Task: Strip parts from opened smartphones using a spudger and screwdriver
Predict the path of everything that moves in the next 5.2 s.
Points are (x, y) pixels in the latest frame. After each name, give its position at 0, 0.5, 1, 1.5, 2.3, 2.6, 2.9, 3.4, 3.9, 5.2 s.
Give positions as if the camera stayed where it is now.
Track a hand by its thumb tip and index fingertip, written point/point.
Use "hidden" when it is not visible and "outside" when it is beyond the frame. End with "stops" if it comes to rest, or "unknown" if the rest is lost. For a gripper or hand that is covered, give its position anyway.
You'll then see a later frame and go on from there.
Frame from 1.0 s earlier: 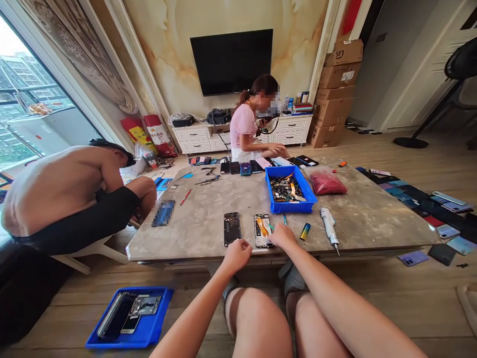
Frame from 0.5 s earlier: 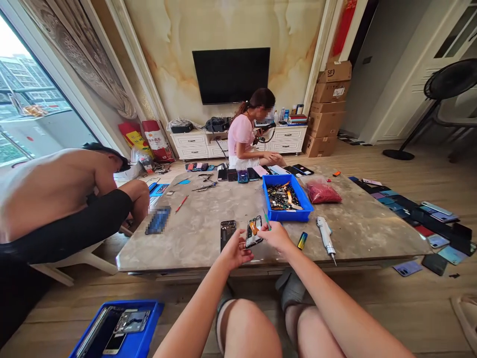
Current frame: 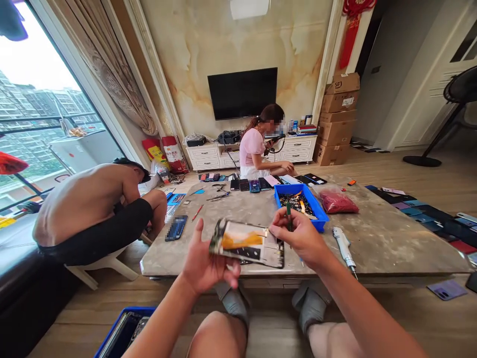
opened smartphone chassis: (247, 244) (246, 276) (229, 271) (220, 263) (240, 264) (241, 265) (241, 265) (239, 263) (234, 262) (232, 264)
green-handled spudger: (289, 218) (286, 243) (265, 247) stops
white electric screwdriver: (344, 249) (344, 249) (334, 240) (330, 243) (309, 254) (321, 253) (322, 252) (314, 247) (315, 247) (326, 246)
wide orange flex cable: (242, 240) (246, 273) (230, 269) (220, 261) (241, 261) (241, 263) (242, 263) (239, 260) (234, 260) (232, 261)
small black speaker module: hidden (245, 314) (224, 305) (213, 303) (237, 310) (237, 311) (239, 311) (244, 303) (237, 303) (234, 300)
left hand: (210, 221)/(243, 237) (229, 246)/(263, 254) (208, 245)/(238, 237) (194, 243)/(221, 227) (212, 240)/(244, 223) (214, 240)/(245, 222) (215, 240)/(245, 223) (216, 241)/(246, 233) (210, 242)/(237, 230) (209, 243)/(234, 229)
right hand: (268, 229)/(273, 225) (271, 247)/(276, 245) (328, 229)/(345, 229) unknown

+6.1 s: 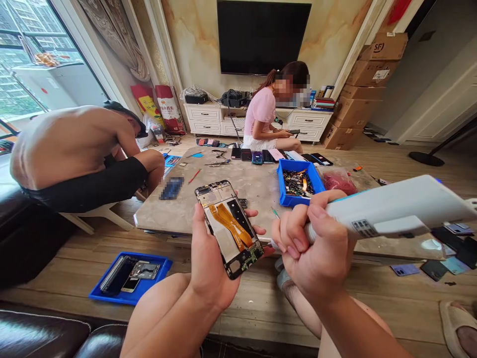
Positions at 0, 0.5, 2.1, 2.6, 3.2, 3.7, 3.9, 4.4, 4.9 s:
opened smartphone chassis: (229, 228) (225, 228) (215, 227) (212, 228) (210, 230) (209, 231) (208, 231) (208, 231) (223, 233)
green-handled spudger: (276, 213) (276, 213) (276, 213) (259, 216) (255, 191) (247, 219) (247, 217) (297, 189) (313, 192)
white electric screwdriver: (373, 214) (378, 220) hidden (318, 220) stops
wide orange flex cable: (231, 226) (226, 225) (215, 224) (212, 227) (211, 230) (224, 237) (228, 238) (245, 211) (304, 185)
small black speaker module: (235, 266) (233, 265) (210, 259) (204, 267) (202, 269) (204, 265) (206, 263) (207, 259) (215, 265)
left hand: (206, 205)/(238, 195) (202, 208)/(232, 197) (196, 204)/(223, 199) (190, 205)/(222, 200) (189, 205)/(225, 204) unknown
right hand: (304, 205)/(316, 222) (296, 207)/(310, 214) unknown

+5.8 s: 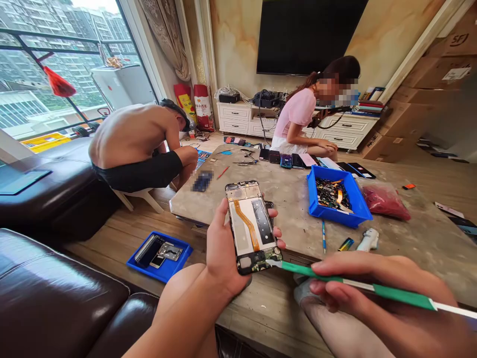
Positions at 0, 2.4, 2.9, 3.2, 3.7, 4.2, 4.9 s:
opened smartphone chassis: (253, 227) (250, 228) (249, 229) (250, 230) (253, 231) (262, 235) (264, 235)
green-handled spudger: (365, 286) hidden hidden hidden (278, 289) (347, 337) (386, 332)
small black speaker module: (245, 263) (248, 256) (251, 252) (251, 253) (253, 248) (270, 266) (275, 266)
left hand: (233, 200)/(265, 195) (232, 206)/(256, 204) (228, 208)/(253, 207) (231, 208)/(257, 209) (235, 212)/(259, 210) (241, 218)/(277, 229) (243, 215)/(276, 226)

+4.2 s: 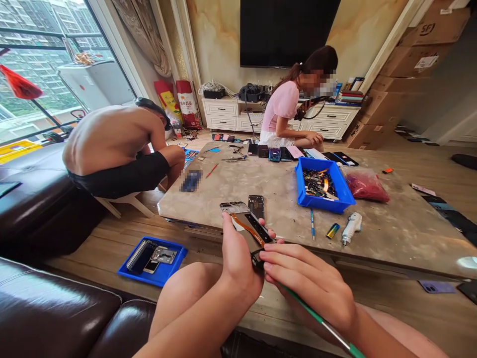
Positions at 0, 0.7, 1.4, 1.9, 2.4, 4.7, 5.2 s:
opened smartphone chassis: (247, 230) (249, 229) (264, 238) (261, 233) (258, 228) (228, 215) (250, 209)
green-handled spudger: (317, 317) (346, 306) (327, 231) (340, 238) (299, 226) (345, 224) (328, 206)
small black speaker module: (256, 259) (261, 258) (268, 267) (264, 265) (260, 263) (301, 227) hidden
left hand: (226, 215)/(261, 222) (228, 211)/(261, 220) (248, 214)/(275, 219) unknown
right hand: (273, 279)/(261, 274) (280, 268)/(270, 272) (280, 247)/(275, 252) (286, 246)/(279, 250) (280, 258)/(275, 241) (300, 233)/(294, 228) unknown

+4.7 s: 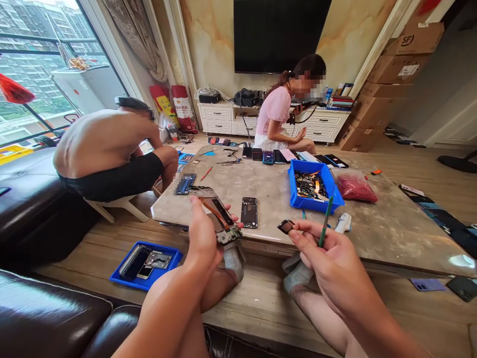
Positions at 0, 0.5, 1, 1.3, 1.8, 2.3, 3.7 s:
opened smartphone chassis: (218, 217) (238, 211) (229, 216) (224, 215) (232, 219) (254, 222) (241, 228)
green-handled spudger: (326, 223) (309, 206) (291, 188) (296, 225) (297, 207) (291, 213) (288, 207)
left hand: (202, 199)/(231, 202) (220, 192)/(248, 189) (209, 195)/(239, 190) (203, 194)/(236, 190) (213, 196)/(249, 195) (253, 212)/(271, 217) (226, 205)/(253, 208)

